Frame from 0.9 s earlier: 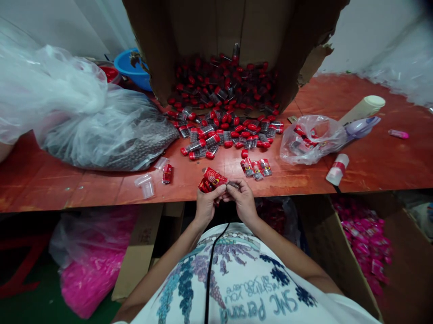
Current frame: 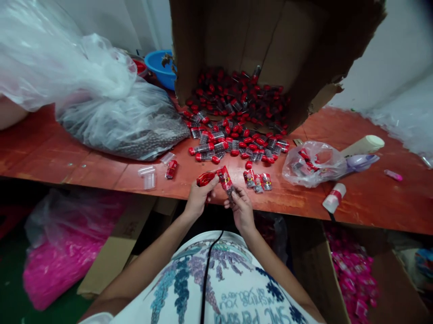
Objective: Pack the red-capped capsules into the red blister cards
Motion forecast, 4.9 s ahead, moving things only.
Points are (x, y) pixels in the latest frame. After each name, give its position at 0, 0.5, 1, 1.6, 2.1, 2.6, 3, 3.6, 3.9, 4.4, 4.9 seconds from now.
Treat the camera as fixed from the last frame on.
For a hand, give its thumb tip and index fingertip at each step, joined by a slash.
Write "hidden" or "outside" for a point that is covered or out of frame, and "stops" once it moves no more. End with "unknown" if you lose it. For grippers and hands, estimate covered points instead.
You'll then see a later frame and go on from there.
stack of red printed packaging cards: (206, 178) (205, 182) (205, 187) (205, 187) (208, 190) (207, 187) (210, 186) (212, 188) (217, 187) (218, 185) (201, 183)
red-capped clear capsule: (227, 183) (225, 183) (225, 184) (224, 185) (224, 187) (223, 189) (227, 189) (228, 189) (231, 188) (266, 177) (267, 180)
left hand: (217, 178)/(217, 177) (217, 183)/(213, 189) (223, 193)/(217, 189) (222, 192)/(217, 190) (223, 194)/(219, 195) (223, 192)/(217, 196) (227, 191)/(221, 193) (229, 195)/(223, 195) (233, 194)/(228, 195) (223, 179)/(225, 177) (209, 179)/(207, 177)
right hand: (233, 193)/(233, 187) (230, 195)/(229, 188) (228, 195)/(230, 188) (225, 198)/(229, 191) (226, 197)/(229, 191) (225, 199)/(228, 182) (228, 198)/(229, 186) (229, 199)/(230, 187) (233, 197)/(233, 189) (252, 186)/(254, 178) (215, 181)/(210, 179)

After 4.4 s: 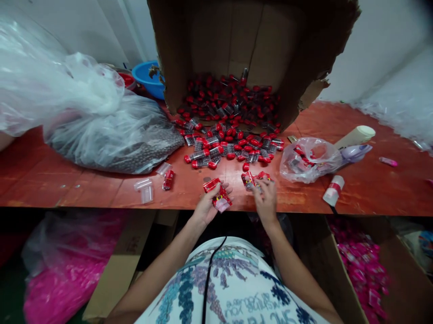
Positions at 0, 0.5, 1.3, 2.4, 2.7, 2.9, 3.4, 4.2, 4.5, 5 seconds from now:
stack of red printed packaging cards: (216, 193) (200, 192) (193, 190) (197, 184) (198, 183) (199, 183) (200, 180) (203, 180) (208, 181) (208, 180)
red-capped clear capsule: (214, 163) (214, 163) (214, 164) (216, 187) (217, 188) (217, 189) (220, 188) (223, 188) (225, 188) (226, 191)
left hand: (221, 185)/(223, 183) (207, 187)/(205, 185) (200, 184)/(198, 181) (207, 182)/(204, 179) (213, 185)/(208, 180) (214, 185)/(209, 181) (212, 181)/(210, 181) (217, 181)/(214, 181) (222, 185)/(219, 184) (223, 190)/(218, 174)
right hand: (251, 189)/(252, 181) (213, 188)/(208, 186) (217, 169)/(211, 164) (221, 189)/(215, 184) (220, 191)/(216, 182) (221, 192)/(215, 182) (224, 192)/(219, 182) (227, 192)/(224, 183) (228, 193)/(223, 184) (228, 192)/(226, 189)

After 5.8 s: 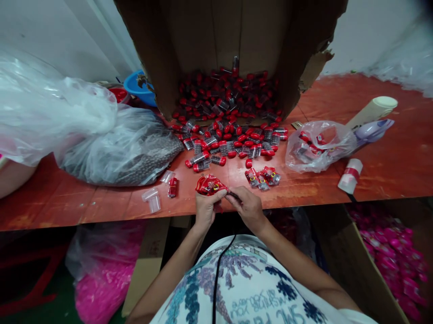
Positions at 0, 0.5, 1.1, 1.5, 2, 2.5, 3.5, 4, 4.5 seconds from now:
stack of red printed packaging cards: (208, 185) (208, 188) (209, 189) (206, 188) (210, 190) (205, 190) (205, 194) (206, 196) (203, 199)
red-capped clear capsule: (229, 192) (229, 191) (229, 191) (230, 193) (230, 201) (235, 196) (231, 198) (228, 201) (227, 196)
left hand: (225, 190)/(219, 189) (223, 190)/(219, 182) (220, 186)/(220, 183) (219, 186)/(218, 183) (224, 189)/(220, 185) (218, 186)/(216, 184) (219, 191)/(217, 190) (221, 196)/(219, 196) (222, 203)/(218, 198)
right hand: (229, 198)/(227, 191) (231, 197)/(228, 190) (232, 197)/(230, 189) (235, 196)/(230, 190) (232, 192)/(228, 192) (237, 189)/(237, 192) (232, 193)/(232, 194) (230, 195)/(231, 196) (227, 202)/(225, 192)

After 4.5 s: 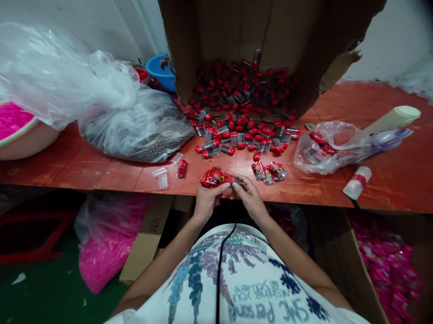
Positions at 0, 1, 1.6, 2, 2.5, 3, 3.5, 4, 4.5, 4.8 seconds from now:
stack of red printed packaging cards: (212, 178) (213, 178) (222, 177) (228, 184) (220, 173) (208, 173) (202, 173) (204, 174) (207, 171) (206, 169)
red-capped clear capsule: (233, 181) (233, 178) (238, 183) (282, 166) stops
red-capped clear capsule: (228, 150) (228, 150) (228, 150) (228, 150) (228, 150) (228, 150) (227, 150) (235, 174) (233, 172) (229, 177)
left hand: (229, 185)/(226, 180) (232, 183)/(227, 182) (238, 184)/(233, 185) (235, 182)/(234, 172) (230, 175)/(229, 169) (217, 171)/(213, 169) (209, 169)/(205, 169) (213, 168)/(211, 168) (218, 166)/(216, 167) (218, 167)/(216, 168)
right hand: (234, 185)/(232, 176) (236, 184)/(236, 175) (236, 191)/(237, 180) (281, 170)/(285, 164) (231, 182)/(230, 176) (224, 170)/(219, 165) (225, 159)/(223, 150) (234, 172)/(230, 169) (231, 175)/(231, 170) (229, 179)/(227, 172)

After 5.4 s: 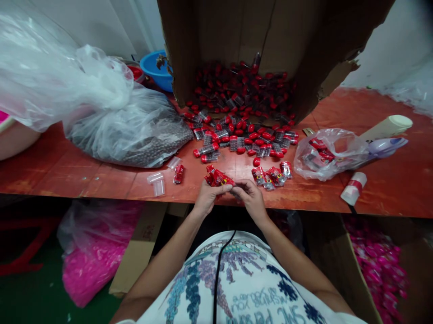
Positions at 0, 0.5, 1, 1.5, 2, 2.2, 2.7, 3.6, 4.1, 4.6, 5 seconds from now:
stack of red printed packaging cards: (212, 177) (215, 175) (218, 176) (219, 181) (203, 180) (197, 180) (191, 180) (202, 180) (203, 178) (207, 177) (213, 181)
red-capped clear capsule: (229, 184) (232, 183) (234, 184) (280, 171) (283, 167) stops
red-capped clear capsule: (209, 157) (209, 157) (209, 157) (209, 157) (209, 157) (209, 157) (218, 169) (227, 181) (228, 183) (228, 183) (229, 174)
left hand: (232, 186)/(225, 178) (235, 185)/(229, 179) (236, 184)/(230, 178) (228, 182)/(224, 172) (213, 180)/(210, 177) (204, 177)/(201, 176) (202, 179)/(197, 177) (212, 177)/(211, 176) (217, 179)/(214, 178) (223, 182)/(220, 179) (226, 181)/(223, 176)
right hand: (234, 188)/(234, 184) (236, 193)/(235, 181) (236, 194)/(237, 179) (275, 174)/(280, 168) (219, 180)/(213, 173) (213, 173)/(206, 170) (219, 171)/(217, 166) (227, 187)/(228, 176) (226, 190)/(228, 178) (230, 189)/(230, 176) (236, 186)/(235, 176)

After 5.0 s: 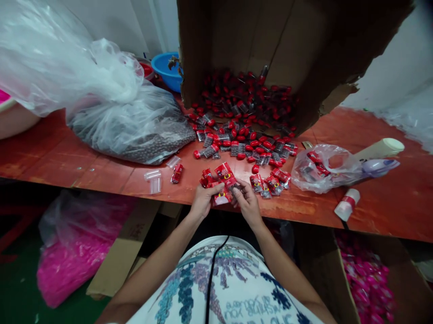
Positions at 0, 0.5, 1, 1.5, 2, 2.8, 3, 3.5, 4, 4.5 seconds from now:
stack of red printed packaging cards: (212, 184) (215, 180) (216, 182) (217, 177) (216, 178) (213, 178) (211, 176) (216, 175) stops
red-capped clear capsule: (228, 178) (227, 183) (229, 186) (228, 183) (231, 183) (238, 176) (236, 177) (230, 178) stops
left hand: (225, 185)/(222, 179) (231, 188)/(226, 184) (232, 189)/(228, 184) (235, 184)/(226, 184) (234, 184)/(226, 184) (226, 179)/(224, 177) (224, 174)/(223, 177) (231, 183)/(226, 181) (230, 181)/(222, 184) (234, 182)/(225, 186)
right hand: (235, 191)/(234, 180) (232, 195)/(233, 190) (233, 195)/(235, 187) (235, 193)/(235, 186) (234, 192)/(235, 186) (243, 185)/(243, 182) (242, 185)/(242, 182) (235, 188)/(234, 184) (234, 190)/(233, 186) (235, 190)/(237, 181)

